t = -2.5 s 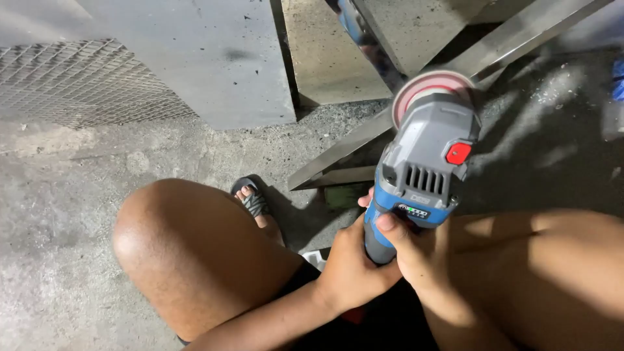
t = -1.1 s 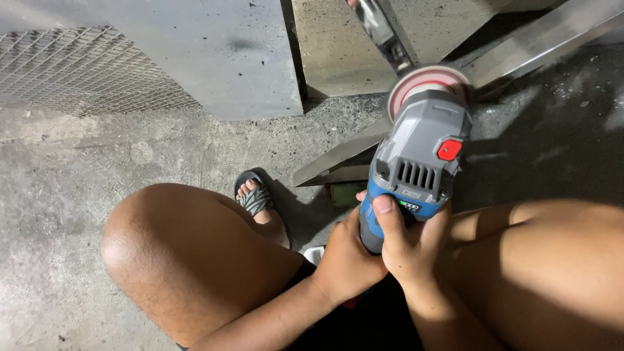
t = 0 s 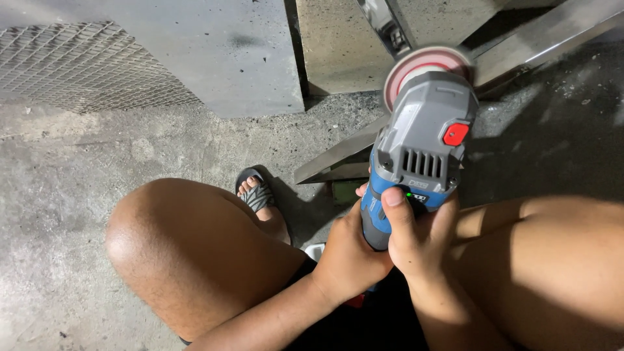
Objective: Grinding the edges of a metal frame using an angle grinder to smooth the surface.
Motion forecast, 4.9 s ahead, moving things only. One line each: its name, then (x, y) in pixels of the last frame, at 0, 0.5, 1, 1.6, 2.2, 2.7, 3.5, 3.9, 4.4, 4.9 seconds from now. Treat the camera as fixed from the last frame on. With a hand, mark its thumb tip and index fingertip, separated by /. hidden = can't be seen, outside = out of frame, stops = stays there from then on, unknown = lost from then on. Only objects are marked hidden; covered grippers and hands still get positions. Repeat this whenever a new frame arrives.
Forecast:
blue and gray angle grinder: (419, 150) (417, 152) (417, 157) (415, 148) (418, 155) (415, 156) (406, 153) (408, 157) (405, 153) (404, 153)
right hand: (390, 192)/(408, 156) (386, 193)/(410, 157) (386, 194)/(416, 156) (383, 192)/(416, 147) (388, 195)/(421, 156) (384, 193)/(414, 160) (375, 194)/(407, 155) (377, 193)/(410, 156) (375, 195)/(407, 156) (373, 195)/(400, 159)

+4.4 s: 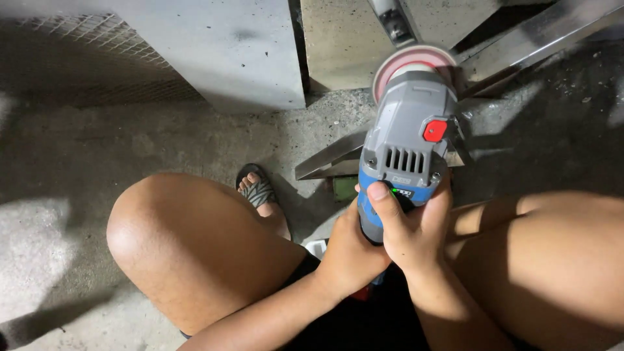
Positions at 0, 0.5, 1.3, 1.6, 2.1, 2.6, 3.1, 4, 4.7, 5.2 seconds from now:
blue and gray angle grinder: (406, 146) (405, 146) (409, 161) (409, 160) (404, 154) (389, 139) (397, 146) (404, 141) (405, 145) (398, 141)
left hand: (403, 234)/(391, 203) (402, 235)/(390, 203) (398, 247)/(387, 220) (399, 245)/(387, 219) (400, 241)/(386, 213) (391, 228)/(379, 202) (396, 237)/(384, 205) (398, 232)/(385, 207) (399, 238)/(386, 209) (395, 233)/(384, 203)
right hand: (375, 187)/(407, 149) (373, 186)/(401, 152) (380, 197)/(426, 158) (382, 195)/(423, 157) (378, 191)/(429, 145) (360, 184)/(414, 126) (370, 184)/(414, 135) (376, 181)/(423, 131) (379, 184)/(418, 139) (368, 184)/(414, 131)

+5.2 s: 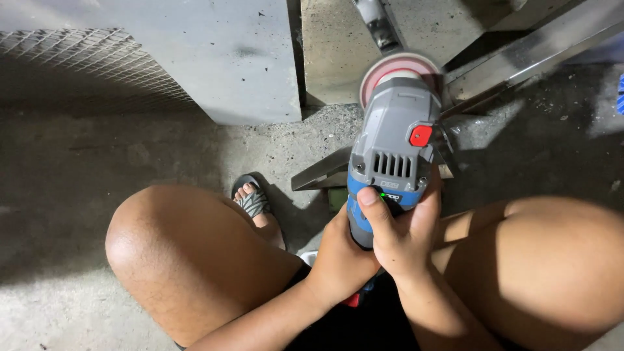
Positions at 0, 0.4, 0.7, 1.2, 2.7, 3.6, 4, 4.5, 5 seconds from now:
blue and gray angle grinder: (395, 151) (399, 155) (403, 160) (404, 166) (408, 183) (409, 182) (412, 172) (408, 166) (406, 157)
left hand: (392, 240)/(381, 211) (396, 244)/(382, 216) (398, 248)/(385, 219) (396, 255)/(384, 227) (388, 259)/(383, 236) (400, 260)/(386, 228) (403, 255)/(386, 224) (400, 249)/(385, 218) (398, 239)/(385, 207)
right hand: (368, 192)/(410, 143) (374, 192)/(413, 148) (380, 195)/(412, 157) (384, 198)/(416, 161) (541, 236)/(489, 201) (396, 222)/(369, 204) (401, 204)/(421, 173) (395, 196)/(423, 160) (396, 189)/(418, 153)

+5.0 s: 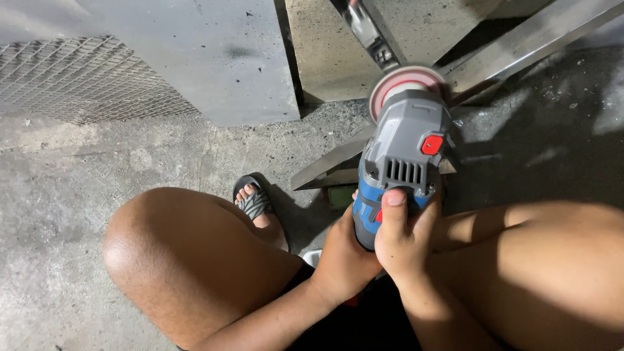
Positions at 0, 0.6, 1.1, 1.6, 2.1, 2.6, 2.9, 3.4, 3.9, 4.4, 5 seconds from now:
right hand: (391, 193)/(415, 154) (399, 190)/(407, 161) (392, 187)/(410, 154) (404, 189)/(421, 155) (400, 189)/(419, 155) (398, 186)/(414, 151) (399, 188)/(417, 155) (392, 188)/(412, 153) (389, 188)/(408, 154) (394, 191)/(422, 157) (387, 192)/(419, 153)

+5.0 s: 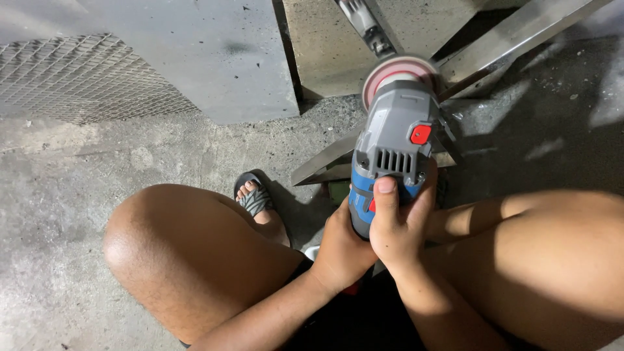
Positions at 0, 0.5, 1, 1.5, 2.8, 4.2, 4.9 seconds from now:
blue and gray angle grinder: (394, 148) (398, 152) (398, 152) (389, 143) (399, 149) (410, 163) (399, 156)
left hand: (394, 233)/(378, 203) (396, 236)/(383, 205) (395, 236)/(384, 205) (393, 235)/(372, 203) (397, 238)/(377, 205) (403, 247)/(387, 219) (397, 238)/(384, 215)
right hand: (385, 183)/(416, 144) (388, 183)/(410, 150) (387, 183)/(412, 146) (377, 170)/(402, 138) (383, 179)/(413, 141) (393, 193)/(426, 154) (382, 188)/(422, 145)

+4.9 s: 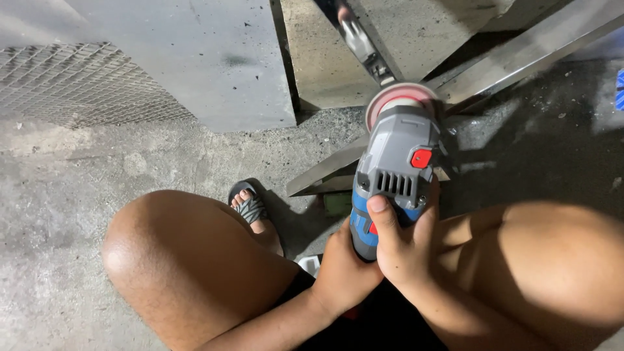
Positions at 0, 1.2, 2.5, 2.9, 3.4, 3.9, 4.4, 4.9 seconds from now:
blue and gray angle grinder: (396, 171) (394, 170) (396, 167) (398, 169) (399, 163) stops
left hand: (392, 252)/(379, 228) (390, 252)/(378, 231) (392, 248)/(379, 227) (394, 251)/(382, 226) (393, 245)/(379, 222) (393, 240)/(376, 209) (395, 242)/(382, 217) (396, 243)/(381, 213)
right hand: (379, 203)/(418, 161) (377, 200)/(411, 156) (379, 198)/(412, 154) (385, 197)/(411, 158) (381, 195)/(414, 152) (385, 187)/(404, 142) (393, 189)/(406, 151) (388, 190)/(416, 145)

